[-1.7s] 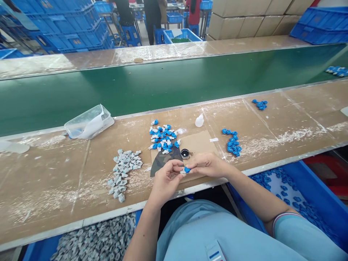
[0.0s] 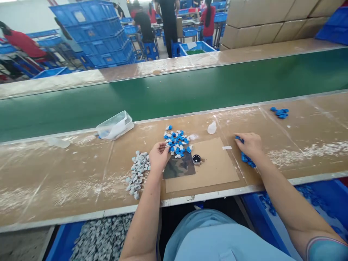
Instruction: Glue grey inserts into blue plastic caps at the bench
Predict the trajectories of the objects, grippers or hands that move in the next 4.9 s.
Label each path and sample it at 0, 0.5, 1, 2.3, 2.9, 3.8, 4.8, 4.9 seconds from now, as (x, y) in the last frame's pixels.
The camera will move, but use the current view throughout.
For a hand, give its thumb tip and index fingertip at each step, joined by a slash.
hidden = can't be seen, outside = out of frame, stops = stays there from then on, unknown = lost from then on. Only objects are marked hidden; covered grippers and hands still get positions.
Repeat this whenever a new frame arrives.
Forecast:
blue plastic cap: (238, 138) (227, 143) (202, 156) (200, 158) (197, 166) (194, 167) hidden hidden
grey insert: hidden hidden (159, 168) (191, 166) (193, 168) (189, 169) hidden hidden
blue plastic cap: hidden hidden hidden hidden hidden hidden (222, 148) (215, 153)
left hand: (170, 147)/(167, 144) (149, 172)/(153, 167) (161, 171)/(160, 166) (193, 169)/(187, 163) (196, 170)/(191, 163) (191, 169)/(185, 163) (155, 165)/(159, 163) (155, 164)/(158, 163)
right hand: (234, 139)/(232, 137) (224, 144)/(224, 141) (203, 158)/(198, 156) (201, 160)/(197, 158) (198, 168)/(194, 166) (214, 154)/(211, 151) (218, 150)/(217, 147) (213, 155)/(211, 152)

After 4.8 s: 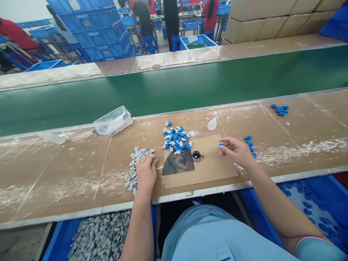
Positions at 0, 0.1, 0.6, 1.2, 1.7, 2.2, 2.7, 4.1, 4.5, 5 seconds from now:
blue plastic cap: (221, 145) (215, 149) (198, 154) (200, 150) (200, 154) (196, 165) (198, 164) hidden hidden hidden
grey insert: hidden (154, 160) (173, 163) (187, 163) (189, 163) (192, 167) (194, 166) hidden hidden hidden
blue plastic cap: hidden hidden hidden hidden hidden hidden hidden (224, 145) (216, 149) (198, 155)
grey insert: hidden hidden hidden hidden hidden hidden hidden hidden (153, 157) (166, 162)
left hand: (154, 162)/(157, 160) (153, 161)/(156, 160) (176, 164)/(173, 160) (189, 165)/(188, 159) (191, 166)/(187, 159) (194, 169)/(190, 161) (197, 168)/(191, 161) (146, 164)/(148, 159) (152, 157)/(154, 155) (168, 162)/(167, 159)
right hand: (218, 146)/(216, 143) (213, 151)/(211, 149) (199, 155)/(195, 154) (201, 153)/(197, 151) (200, 156)/(197, 155) (196, 167)/(193, 165) (199, 169)/(194, 165) (220, 146)/(217, 144) (214, 151)/(209, 148) (200, 155)/(197, 155)

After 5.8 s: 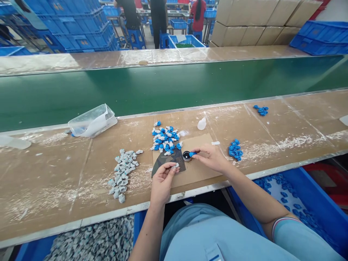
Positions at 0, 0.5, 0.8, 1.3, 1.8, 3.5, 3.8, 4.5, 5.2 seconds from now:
blue plastic cap: (192, 154) (186, 165) (186, 167) (171, 150) hidden hidden hidden hidden hidden
grey insert: (176, 165) (182, 167) (183, 169) hidden hidden hidden hidden hidden hidden
blue plastic cap: hidden hidden hidden hidden hidden (189, 153) (190, 154) (191, 154) (186, 168)
grey insert: hidden hidden hidden hidden hidden hidden hidden (173, 165) (182, 171)
left hand: (177, 167)/(174, 165) (185, 169)/(181, 162) (186, 170)/(181, 164) (173, 153)/(166, 150) (162, 147)/(156, 143) (133, 164)/(134, 162) (134, 163)/(131, 160) (175, 169)/(170, 164) (185, 172)/(181, 165)
right hand: (192, 155)/(189, 155) (187, 167)/(184, 166) (188, 170)/(185, 167) (219, 146)/(216, 145) (237, 140)/(234, 137) (190, 154)/(186, 153) (190, 154)/(186, 154) (192, 157)/(189, 154) (188, 171)/(184, 168)

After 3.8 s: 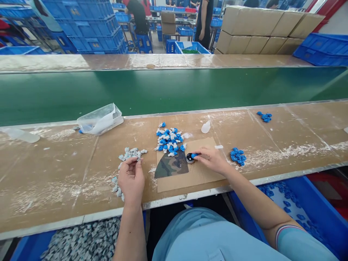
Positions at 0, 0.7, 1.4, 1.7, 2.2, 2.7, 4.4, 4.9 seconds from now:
blue plastic cap: (194, 156) (196, 156) (191, 170) (193, 167) (165, 144) hidden hidden hidden
grey insert: hidden (177, 166) (187, 172) (189, 170) hidden hidden hidden hidden
pile of assembled blue and grey caps: (170, 141) (170, 141) (170, 141) (170, 141) (170, 141) (171, 139) (200, 98) (200, 98)
left hand: (140, 161)/(137, 159) (179, 170)/(174, 165) (189, 173)/(185, 166) (193, 171)/(188, 166) (164, 147)/(161, 145) (184, 153)/(168, 137) unknown
right hand: (194, 156)/(191, 156) (196, 159)/(194, 156) (192, 172)/(189, 170) (194, 170)/(190, 167) (209, 160)/(204, 159) (205, 153)/(200, 152) unknown

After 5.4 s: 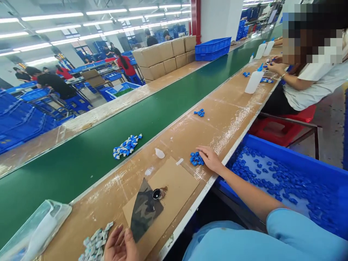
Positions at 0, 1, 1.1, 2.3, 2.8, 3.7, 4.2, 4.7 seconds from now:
blue plastic cap: hidden hidden hidden (182, 169) (166, 189) (160, 193) (156, 193) (150, 197)
grey insert: hidden hidden hidden outside (139, 234) (149, 216) (149, 217) (146, 218)
left hand: (133, 229)/(125, 228) (146, 225)/(140, 222) (146, 225)/(140, 221) outside (143, 231)/(145, 227) (155, 215)/(154, 211) stops
right hand: (198, 153)/(193, 149) (192, 162)/(190, 159) (190, 163)/(188, 160) (183, 166)/(186, 163) (171, 186)/(170, 180) (166, 195)/(164, 192) (159, 194)/(160, 190) (158, 191)/(154, 193)

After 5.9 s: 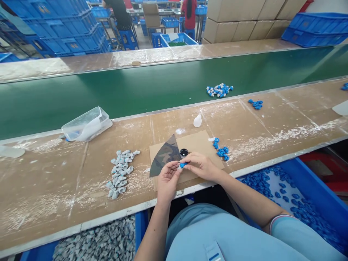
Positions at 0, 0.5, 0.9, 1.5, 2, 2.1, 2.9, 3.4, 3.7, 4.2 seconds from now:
blue plastic cap: (183, 165) (184, 169) (184, 164) (159, 124) stops
grey insert: (179, 167) (181, 171) (181, 167) (156, 126) stops
small white glue bottle: (198, 120) (198, 120) (198, 120) (197, 121) (192, 143) (192, 144) (190, 144) (190, 143) (189, 143) (193, 141)
left hand: (182, 169)/(176, 163) (183, 171)/(178, 162) (180, 166)/(175, 160) (159, 135)/(156, 130) (138, 152)/(134, 146) (137, 152)/(134, 146) (138, 153)/(139, 150) stops
right hand: (184, 166)/(178, 165) (185, 170)/(181, 167) (188, 165)/(183, 159) (193, 127)/(193, 123) (195, 137)/(188, 140) (194, 138)/(188, 140) (193, 138)/(185, 142) (193, 137)/(183, 141) (192, 138)/(183, 140) (195, 139)/(189, 139)

